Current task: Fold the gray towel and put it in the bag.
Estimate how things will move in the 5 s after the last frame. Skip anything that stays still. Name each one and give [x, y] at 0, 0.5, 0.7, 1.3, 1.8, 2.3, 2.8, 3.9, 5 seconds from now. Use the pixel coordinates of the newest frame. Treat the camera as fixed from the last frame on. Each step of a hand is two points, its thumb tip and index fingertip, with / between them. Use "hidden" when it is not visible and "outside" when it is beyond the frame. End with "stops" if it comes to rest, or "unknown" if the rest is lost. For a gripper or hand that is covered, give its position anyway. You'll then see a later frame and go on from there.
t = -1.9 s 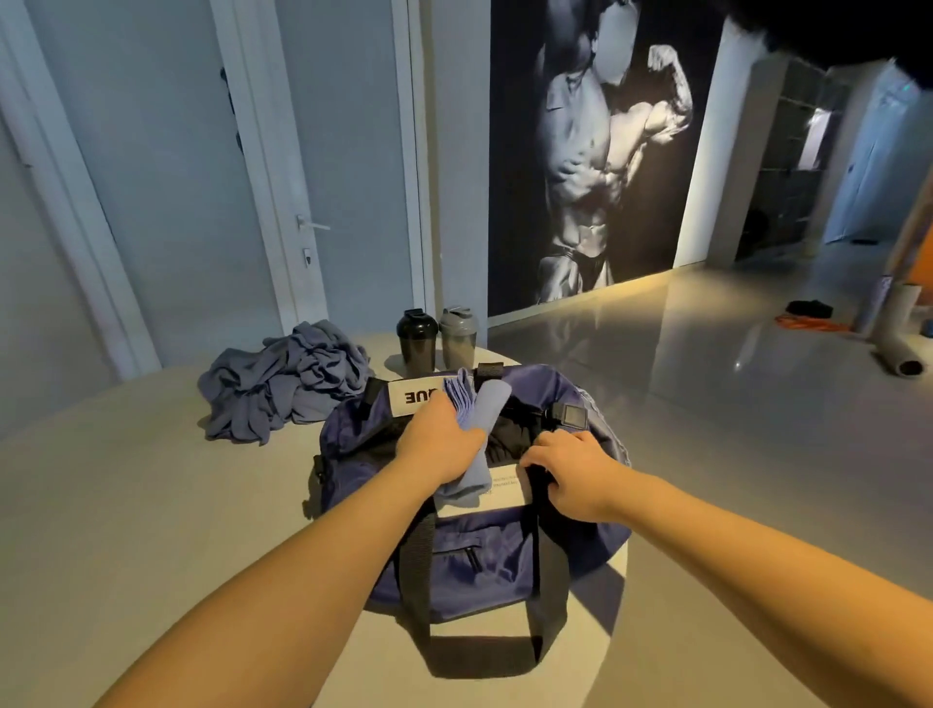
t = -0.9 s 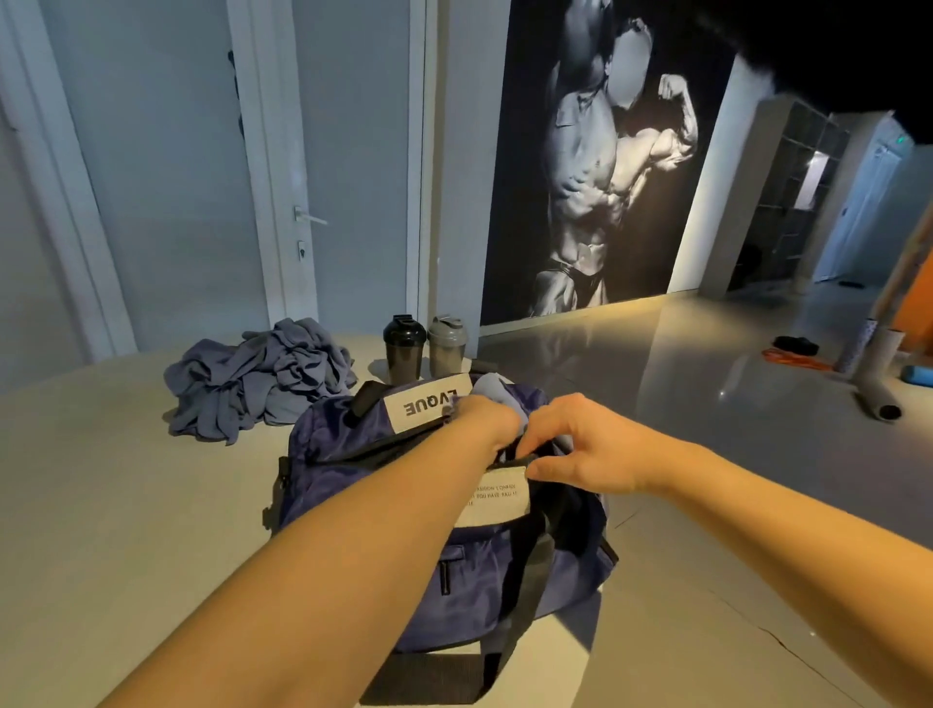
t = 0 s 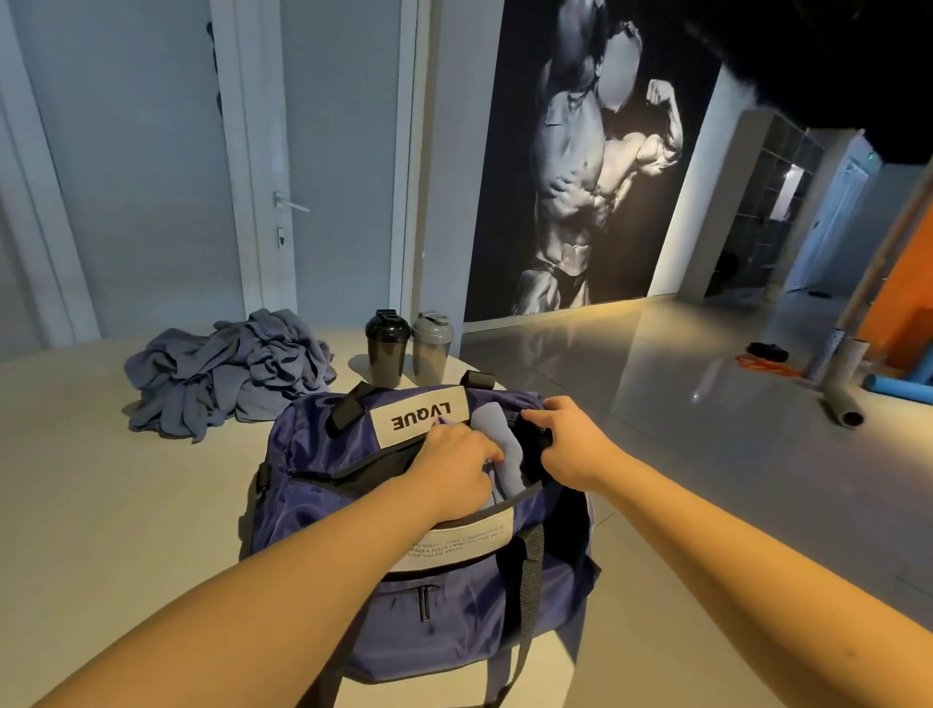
gray towel: [496, 450] [506, 490] [514, 499] [508, 487] [485, 463] hidden hidden [463, 468] [463, 468]
gray towel: [197, 384] [197, 384] [197, 384] [197, 384] [197, 384] [197, 384] [168, 375] [64, 230] outside
navy blue duffel bag: [426, 528] [419, 531] [418, 529] [418, 524] [429, 530] [421, 525] [356, 462] stops
left hand: [488, 470]/[505, 459] [505, 477]/[506, 474] [517, 470]/[513, 472] [531, 448]/[515, 487] [513, 474]/[487, 506] [252, 421]/[258, 460] [120, 383]/[121, 397] outside outside
right hand: [547, 456]/[523, 417] [561, 454]/[526, 415] [558, 450]/[528, 415] [562, 444]/[529, 410] [549, 441]/[526, 411] [325, 426]/[309, 407] [195, 376]/[200, 382] [39, 74]/[22, 67] outside

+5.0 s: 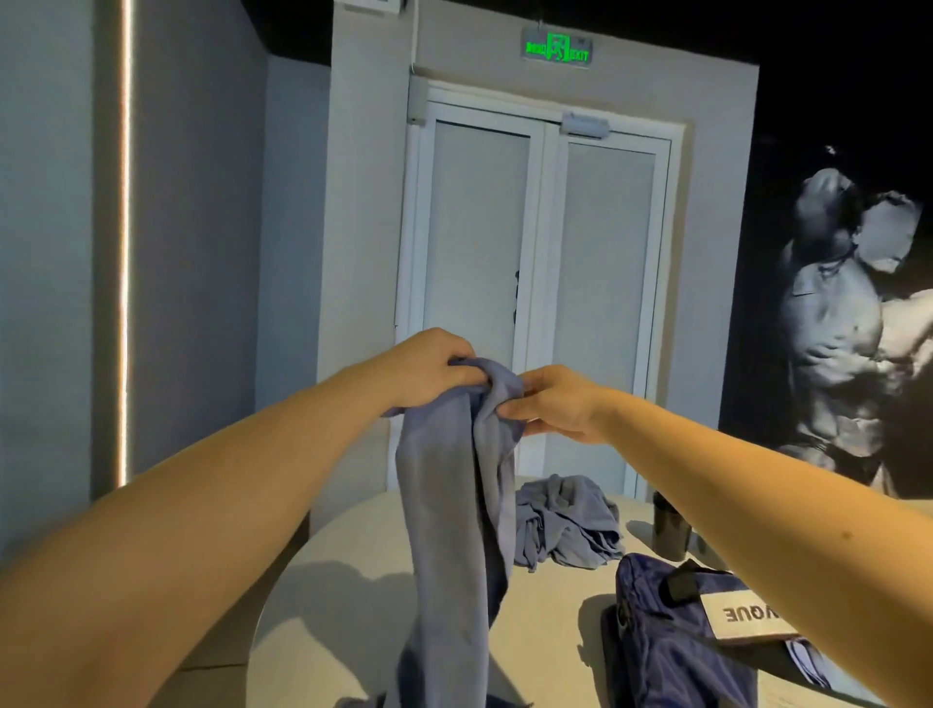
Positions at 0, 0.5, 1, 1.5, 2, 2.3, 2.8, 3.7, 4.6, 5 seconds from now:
gray towel: [455, 533] [453, 522] [496, 416] [476, 450] [453, 571] [448, 647] [453, 702] outside [444, 681] outside
left hand: [487, 378]/[476, 383] [389, 387]/[385, 393] [397, 158]/[415, 200] [387, 258]/[380, 272] [393, 408]/[384, 417] [399, 500]/[393, 514] [390, 582]/[390, 578] outside [358, 664]/[331, 702] [388, 577]/[390, 572]
right hand: [505, 415]/[497, 408] [572, 388]/[553, 393] [634, 219]/[592, 241] [579, 271]/[566, 287] [522, 417]/[524, 419] [506, 508]/[507, 510] [509, 578]/[516, 568] outside [535, 689]/[541, 692] [517, 590]/[508, 592]

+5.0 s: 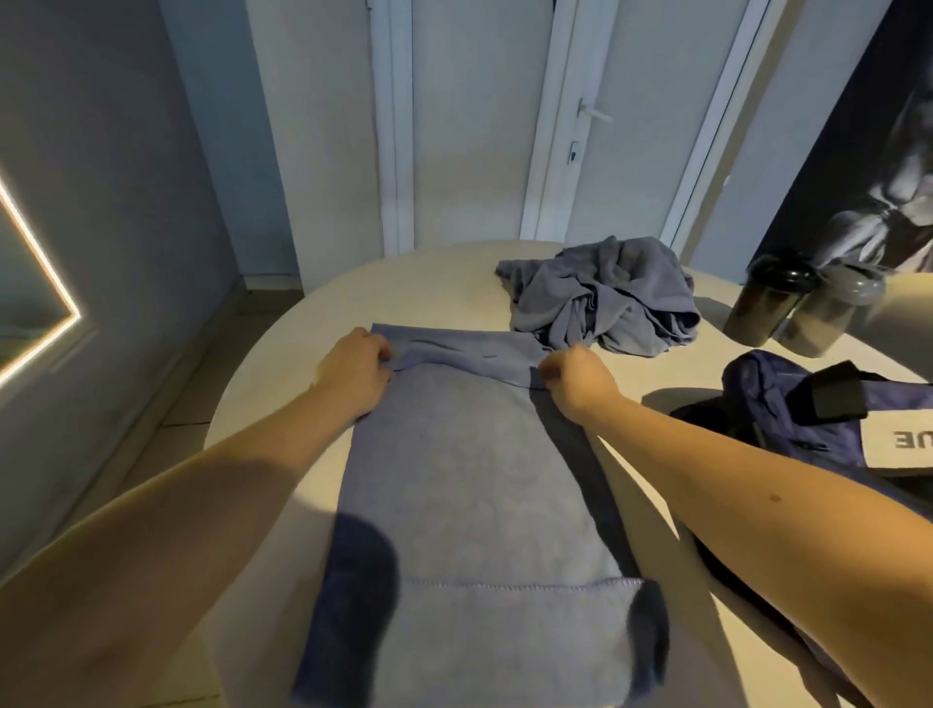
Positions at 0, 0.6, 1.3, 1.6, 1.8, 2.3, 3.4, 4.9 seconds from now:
gray towel: [474, 511] [473, 497] [476, 546] [479, 547] [481, 556] [483, 562] [487, 547] [483, 489]
left hand: [385, 369]/[388, 363] [368, 289]/[371, 298] [321, 543]/[332, 558] [314, 562]/[346, 562] [340, 580]/[341, 582] [323, 597]/[338, 596] [316, 549]/[329, 539] [184, 218]/[214, 188]
right hand: [559, 385]/[546, 386] [583, 317]/[576, 329] [626, 530]/[618, 525] [626, 563]/[625, 576] [631, 570]/[624, 581] [626, 602]/[607, 590] [631, 598]/[619, 558] [780, 331]/[775, 291]

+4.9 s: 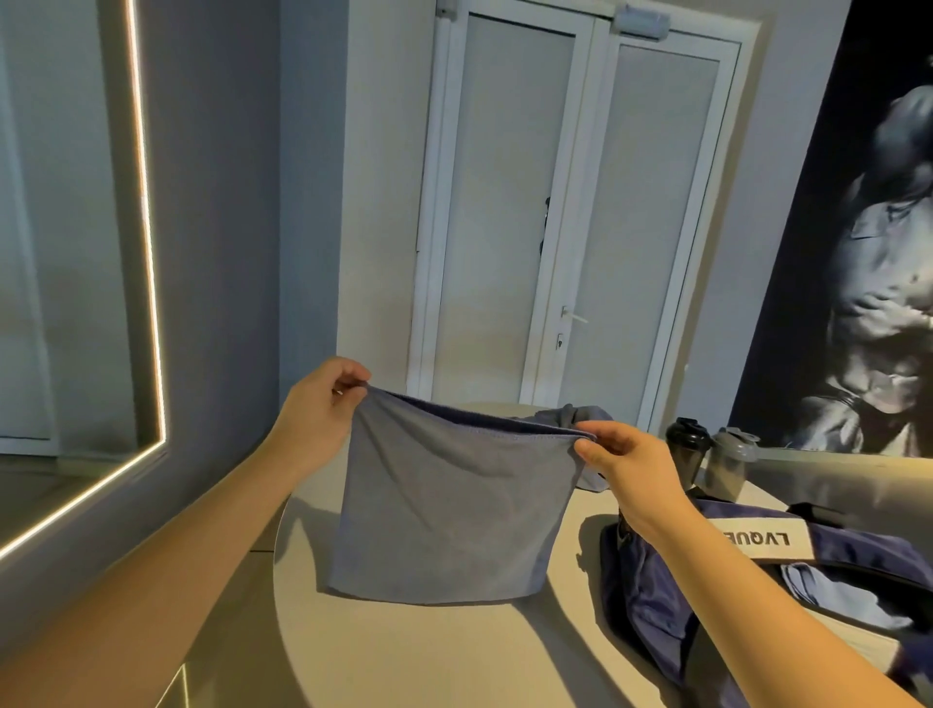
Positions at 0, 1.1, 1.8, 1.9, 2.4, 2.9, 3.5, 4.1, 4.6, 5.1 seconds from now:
gray towel: [452, 504] [454, 505] [442, 593] [442, 598] [442, 606] [437, 589] [442, 596] [446, 598] [432, 610] [429, 640]
left hand: [357, 386]/[368, 377] [354, 310]/[361, 302] [376, 473]/[380, 469] [377, 481]/[380, 475] [418, 546]/[403, 520] [476, 665]/[478, 635] [500, 705]/[500, 645] outside/[388, 632] [304, 699]/[322, 677] [287, 687]/[306, 673]
right hand: [581, 443]/[577, 426] [614, 359]/[604, 357] [525, 487]/[522, 490] [523, 493]/[522, 495] [471, 543]/[486, 527] [562, 635]/[557, 610] [570, 696]/[564, 667] outside/[509, 665] outside outside

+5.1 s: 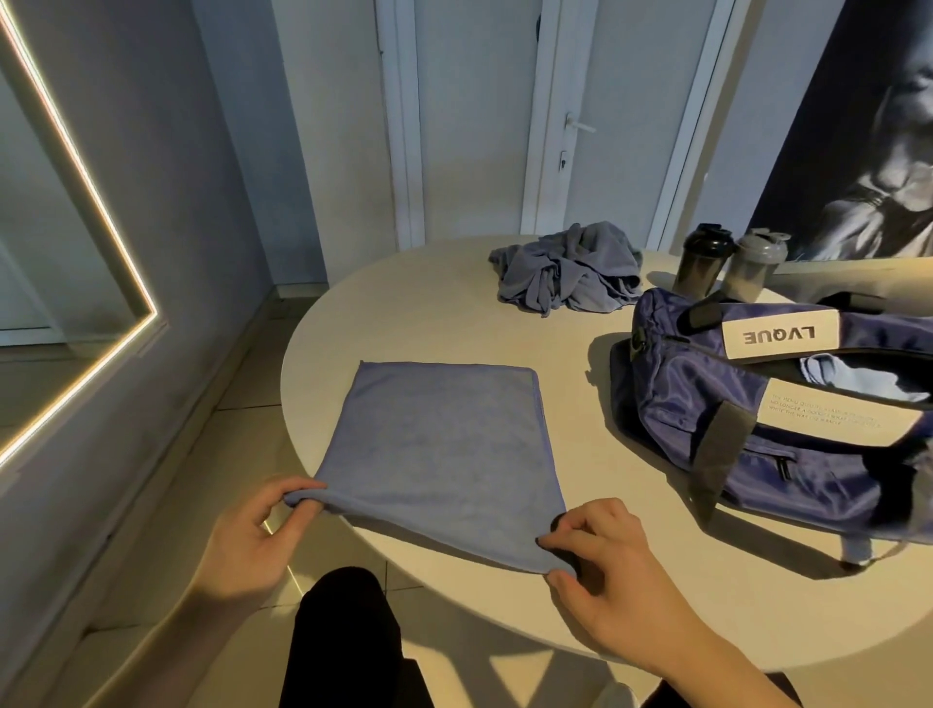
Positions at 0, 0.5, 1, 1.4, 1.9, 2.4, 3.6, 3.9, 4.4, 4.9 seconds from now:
gray towel: [442, 455] [435, 448] [440, 416] [445, 412] [439, 408] [443, 409] [487, 505] [488, 487] [477, 447] [470, 437]
left hand: [312, 505]/[325, 493] [312, 467]/[325, 456] [346, 362]/[353, 380] [364, 355]/[360, 369] [395, 377]/[385, 365] [413, 411]/[411, 388] [484, 602]/[485, 578] [484, 561]/[477, 553] [438, 409]/[432, 425] [425, 403]/[418, 406]
right hand: [550, 573]/[533, 543] [560, 538]/[542, 543] [543, 365]/[541, 385] [521, 353]/[524, 370] [493, 371]/[504, 346] [507, 379]/[503, 366] [579, 548]/[562, 516] [616, 557]/[567, 529] [531, 406]/[532, 423] [504, 384]/[505, 388]

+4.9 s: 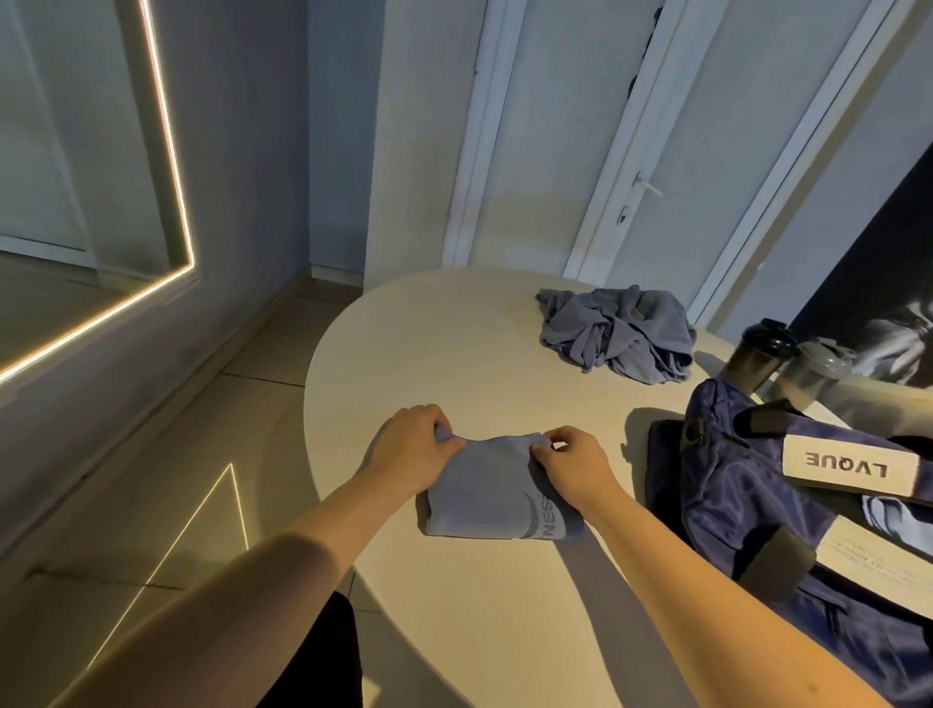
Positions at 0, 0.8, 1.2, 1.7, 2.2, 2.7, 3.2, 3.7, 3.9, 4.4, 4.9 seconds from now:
gray towel: [493, 488] [483, 494] [496, 513] [520, 508] [777, 475] outside outside outside outside outside outside
navy blue duffel bag: [813, 533] [813, 533] [813, 533] [813, 533] [813, 533] [764, 533] [772, 542] [739, 537] stops
left hand: [454, 439]/[446, 441] [482, 475]/[470, 449] [483, 489]/[451, 458] [502, 488]/[490, 465] [815, 497]/[800, 405] outside outside/[924, 482] outside outside outside [914, 540]/[907, 503]
right hand: [541, 440]/[539, 443] [511, 479]/[510, 458] [551, 521]/[571, 513] [554, 536]/[572, 523] [883, 468]/[828, 455] outside outside outside outside outside outside

